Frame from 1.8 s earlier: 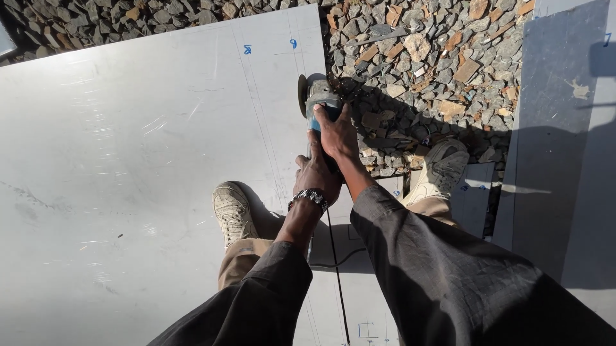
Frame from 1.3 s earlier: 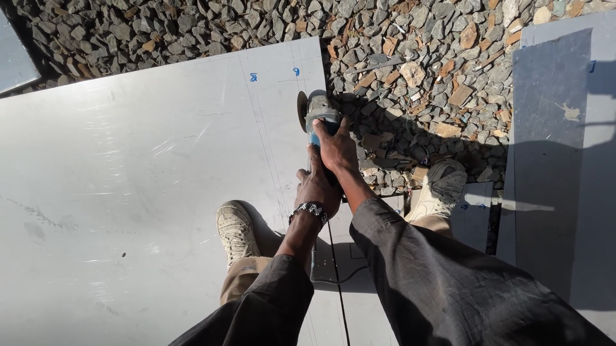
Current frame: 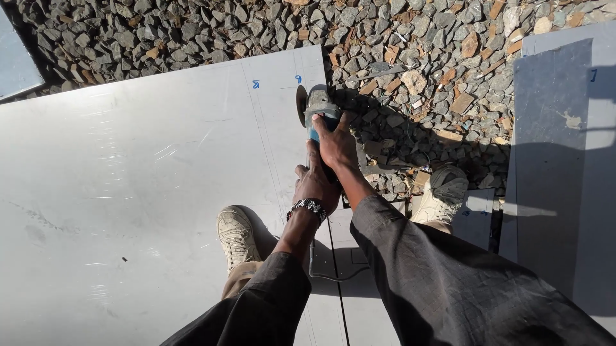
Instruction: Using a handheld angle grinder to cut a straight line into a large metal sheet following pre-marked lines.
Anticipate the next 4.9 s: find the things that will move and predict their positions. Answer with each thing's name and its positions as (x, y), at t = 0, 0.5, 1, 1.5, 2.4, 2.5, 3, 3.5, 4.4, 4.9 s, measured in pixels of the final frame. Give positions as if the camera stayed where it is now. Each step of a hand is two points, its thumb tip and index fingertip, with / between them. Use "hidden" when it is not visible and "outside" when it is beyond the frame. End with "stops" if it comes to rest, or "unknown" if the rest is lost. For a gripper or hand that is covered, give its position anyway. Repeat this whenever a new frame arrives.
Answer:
blue and black corded angle grinder: (321, 124) (321, 124) (321, 128) (323, 127) (319, 112) (320, 113) (319, 109) (321, 115) (318, 104) (317, 99)
left hand: (340, 182)/(307, 143) (338, 182)/(308, 143) (343, 186)/(310, 146) (342, 183)/(311, 145) (339, 171)/(306, 131) (338, 173)/(307, 133) (340, 171)/(307, 128) (341, 173)/(310, 131) (339, 162)/(303, 121) (338, 157)/(302, 117)
right hand: (314, 118)/(346, 115) (313, 117)/(344, 115) (315, 121)/(345, 121) (317, 121)/(345, 120) (312, 106)/(344, 105) (313, 106)/(344, 105) (311, 101)/(343, 101) (314, 108)/(344, 108) (308, 95)/(342, 96) (306, 91)/(341, 90)

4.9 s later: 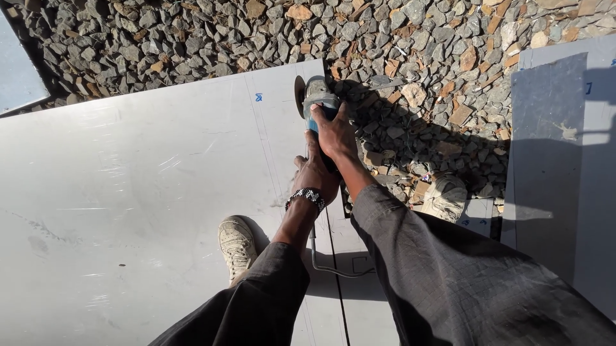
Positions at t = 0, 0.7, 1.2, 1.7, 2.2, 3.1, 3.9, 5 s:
blue and black corded angle grinder: (320, 115) (318, 110) (319, 105) (319, 104) (317, 95) (318, 92) (320, 103) outside
left hand: (341, 173)/(306, 133) (341, 168)/(306, 127) (340, 165)/(305, 124) (340, 165)/(306, 123) (341, 156)/(305, 114) (342, 152)/(304, 110) (341, 160)/(308, 121) outside
right hand: (309, 108)/(343, 105) (308, 101)/(343, 101) (310, 97)/(343, 98) (311, 96)/(343, 96) (309, 87)/(341, 87) (311, 84)/(341, 84) (315, 96)/(345, 95) outside

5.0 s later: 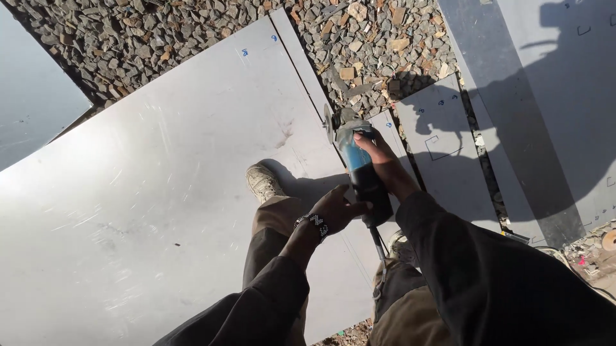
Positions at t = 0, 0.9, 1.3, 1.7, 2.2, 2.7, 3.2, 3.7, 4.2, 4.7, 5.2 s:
blue and black corded angle grinder: (360, 163) (417, 208) (397, 168) (385, 146) (377, 155) (376, 157) (375, 162) (375, 156) (368, 162) stops
left hand: (370, 207)/(349, 188) (452, 232)/(418, 218) (440, 188)/(411, 167) (433, 147)/(402, 134) (410, 162)/(390, 149) (404, 163)/(391, 151) (407, 147)/(391, 136) (404, 157)/(390, 146) (395, 165)/(383, 151) (395, 167)/(385, 152) (397, 159)/(386, 144)
right hand: (339, 135)/(351, 126) (386, 206)/(400, 172) (374, 160)/(381, 140) (363, 152)/(362, 139) (357, 157)/(355, 141) (357, 160)/(354, 143) (360, 188)/(359, 168) (356, 163)/(359, 147) (349, 168)/(348, 152) (350, 166)/(355, 153) (352, 167)/(356, 152)

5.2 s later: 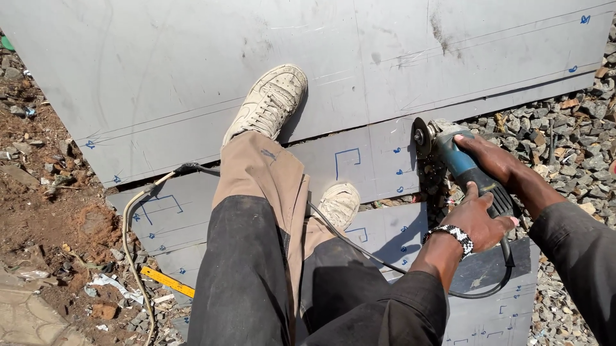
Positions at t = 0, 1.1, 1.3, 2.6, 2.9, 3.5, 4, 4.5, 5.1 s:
blue and black corded angle grinder: (465, 168) (467, 163) (467, 164) (463, 163) (467, 164) (468, 166) (466, 166) (465, 170) (479, 218)
narrow metal panel with blue markings: (316, 170) (316, 170) (316, 170) (316, 170) (316, 170) (316, 170) (336, 163) (338, 169) (81, 253)
left hand: (516, 219)/(488, 196) (515, 217)/(511, 204) (516, 215)/(488, 191) (504, 221)/(513, 213) (512, 218)/(486, 193) (347, 174)/(334, 137) (323, 151)/(329, 141) (323, 154)/(324, 146) (371, 128)/(366, 124)
right hand: (459, 135)/(456, 145) (462, 130)/(461, 141) (462, 129)/(460, 139) (461, 134)/(458, 138) (466, 134)/(457, 139) (467, 134)/(460, 133) (466, 134)/(469, 128) (464, 137)/(469, 129) (518, 193)/(481, 195)

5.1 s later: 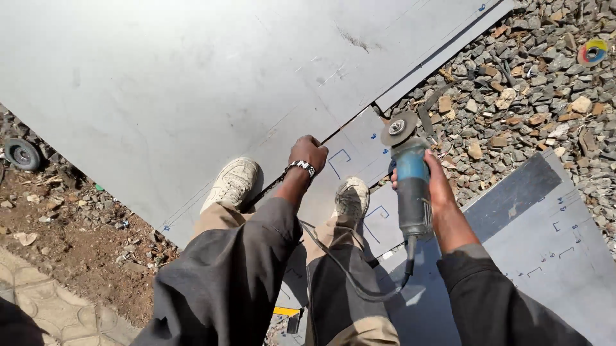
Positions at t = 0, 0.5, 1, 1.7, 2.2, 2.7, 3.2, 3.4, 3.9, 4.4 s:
blue and black corded angle grinder: (412, 176) (289, 253) outside outside (104, 320) (124, 289) (126, 288) (127, 289) (127, 290) (132, 288)
left hand: (321, 152)/(320, 149) (248, 310)/(254, 306) outside/(139, 323) outside outside/(85, 321) (98, 315)/(110, 292) (99, 316)/(113, 295) (100, 318)/(114, 296) (102, 316)/(115, 294) (107, 313)/(121, 291)
right hand: (419, 152)/(413, 158) (312, 241)/(287, 235) outside outside/(164, 344) (123, 295)/(137, 296) (130, 279)/(145, 283) (134, 280)/(147, 285) (136, 280)/(148, 285) (135, 281)/(147, 286) (139, 280)/(152, 283)

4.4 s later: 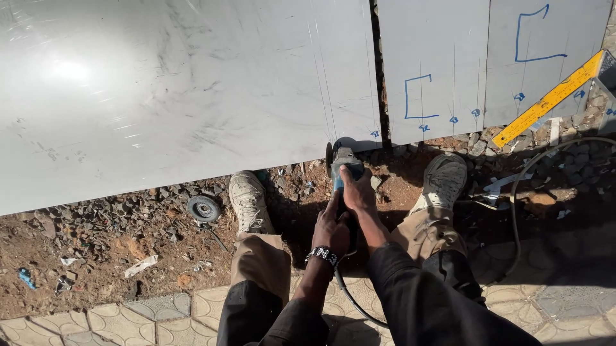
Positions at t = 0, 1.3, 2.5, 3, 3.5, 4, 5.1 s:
blue and black corded angle grinder: (344, 181) (342, 177) (343, 178) (343, 200) (343, 193) (345, 190) (343, 181)
left hand: (347, 214)/(337, 191) (347, 212)/(339, 188) (348, 207)/(339, 186) (345, 233)/(337, 210) (344, 227)/(337, 203) (346, 224)/(338, 201) (345, 213)/(336, 191)
right hand: (339, 166)/(359, 171) (336, 162)/(360, 163) (336, 161)/(360, 164) (340, 184)/(361, 187) (338, 175)/(359, 180) (341, 174)/(363, 177) (338, 166)/(362, 167)

